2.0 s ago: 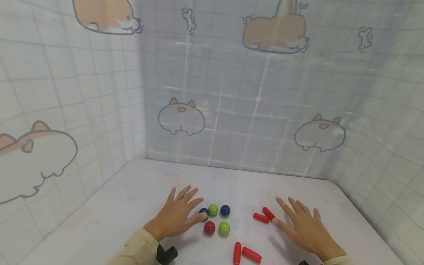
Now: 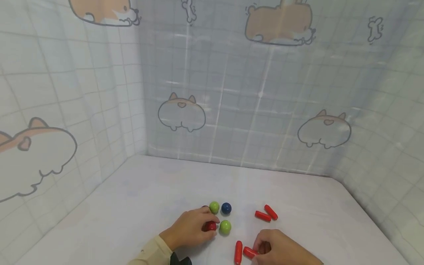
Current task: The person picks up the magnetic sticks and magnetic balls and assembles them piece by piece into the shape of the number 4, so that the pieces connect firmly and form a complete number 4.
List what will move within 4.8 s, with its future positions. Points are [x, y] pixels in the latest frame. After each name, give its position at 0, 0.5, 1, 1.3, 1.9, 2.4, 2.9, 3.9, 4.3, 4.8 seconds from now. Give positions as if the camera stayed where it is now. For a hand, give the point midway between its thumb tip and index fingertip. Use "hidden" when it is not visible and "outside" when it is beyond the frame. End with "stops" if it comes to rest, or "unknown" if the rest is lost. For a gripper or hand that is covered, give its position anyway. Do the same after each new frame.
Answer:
red magnetic ball: [211, 226] [216, 219] [224, 215] [229, 207] [232, 206] [233, 205] [233, 204] [229, 208] [230, 208] [230, 204]
red magnetic stick: [251, 253] [253, 239] [250, 224] [251, 217] [252, 207] [250, 209] [251, 213] [245, 219] [245, 219] [239, 215]
left hand: [212, 232] [218, 224] [225, 217] [229, 208] [230, 206] [228, 204] [229, 204] [226, 208] [227, 208] [226, 203]
right hand: [250, 259] [251, 244] [245, 226] [246, 221] [244, 210] [241, 211] [242, 216] [235, 222] [235, 221] [234, 217]

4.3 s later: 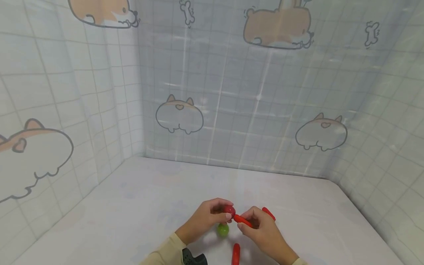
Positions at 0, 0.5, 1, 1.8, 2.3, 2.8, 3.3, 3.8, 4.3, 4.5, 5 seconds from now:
red magnetic ball: [229, 211] [229, 207] [228, 204] [226, 204] [226, 204] [222, 199] [215, 200] [215, 208] [217, 213] [222, 219] [223, 220]
red magnetic stick: [243, 221] [238, 218] [234, 217] [231, 219] [231, 219] [225, 217] [218, 218] [215, 226] [216, 232] stops
left hand: [226, 212] [225, 206] [224, 203] [223, 205] [223, 205] [219, 200] [213, 201] [213, 209] [215, 215] [216, 217] [216, 220]
right hand: [234, 224] [233, 220] [230, 219] [226, 223] [226, 224] [227, 222] [225, 228] [216, 233] [218, 237] [221, 236] [220, 234]

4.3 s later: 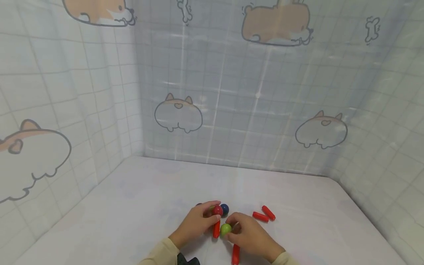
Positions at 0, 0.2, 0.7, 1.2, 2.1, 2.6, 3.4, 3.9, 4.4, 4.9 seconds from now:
red magnetic ball: [217, 211] [222, 216] [223, 217] [223, 215] [225, 213] [224, 213] [225, 212] [232, 214] [228, 212] [227, 211]
red magnetic stick: [217, 229] [214, 229] [214, 229] [214, 230] [220, 225] [220, 224] [222, 224] stops
green magnetic ball: [226, 229] [228, 229] [228, 228] [229, 226] [230, 225] [231, 226] [235, 231] [232, 233] [231, 233] [228, 236]
left hand: [215, 212] [216, 214] [216, 218] [214, 225] [216, 229] [216, 228] [220, 228] stops
right hand: [218, 234] [221, 233] [220, 231] [220, 227] [221, 226] [222, 227] [226, 232] [222, 233] [221, 234] [220, 237]

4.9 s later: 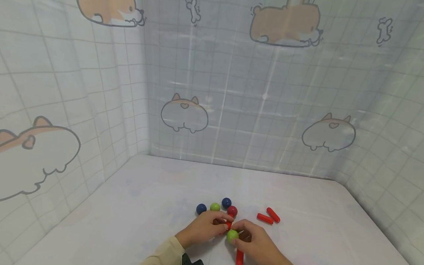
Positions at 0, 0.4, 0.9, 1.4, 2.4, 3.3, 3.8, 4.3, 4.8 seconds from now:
left hand: [225, 227] [225, 228] [225, 229] [224, 228] [224, 228] [225, 233] stops
right hand: [225, 237] [223, 240] [221, 240] [221, 240] [222, 240] [222, 238] [227, 238] [238, 250] [232, 258]

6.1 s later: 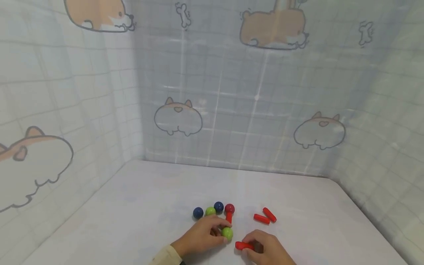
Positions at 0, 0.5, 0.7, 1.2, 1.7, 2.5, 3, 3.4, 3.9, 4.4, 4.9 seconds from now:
red magnetic stick: [244, 247] [245, 239] stops
left hand: [224, 236] [225, 236] [224, 236] [225, 236] [226, 236] [223, 231] [213, 216] [190, 201] [192, 205] [199, 213] [200, 217]
right hand: [236, 249] [236, 244] [235, 242] stops

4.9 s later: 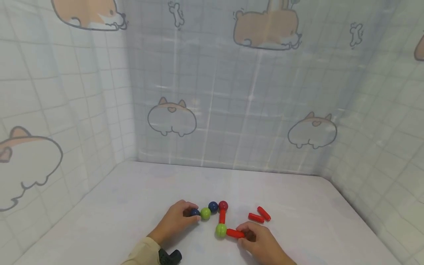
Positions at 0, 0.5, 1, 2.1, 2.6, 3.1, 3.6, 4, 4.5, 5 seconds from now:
dark blue magnetic ball: [195, 213] [197, 209] [199, 208] [204, 206] [211, 206] [227, 211] [235, 212] [237, 215] [239, 218] [239, 219]
left hand: [193, 215] [196, 210] [196, 209] [199, 207] [208, 208] [225, 212] [234, 214] [235, 217] [237, 219] [239, 221]
right hand: [230, 239] [231, 238] [230, 239] [230, 237] [229, 236] [231, 234] [233, 233] [235, 234] [240, 232] [240, 232]

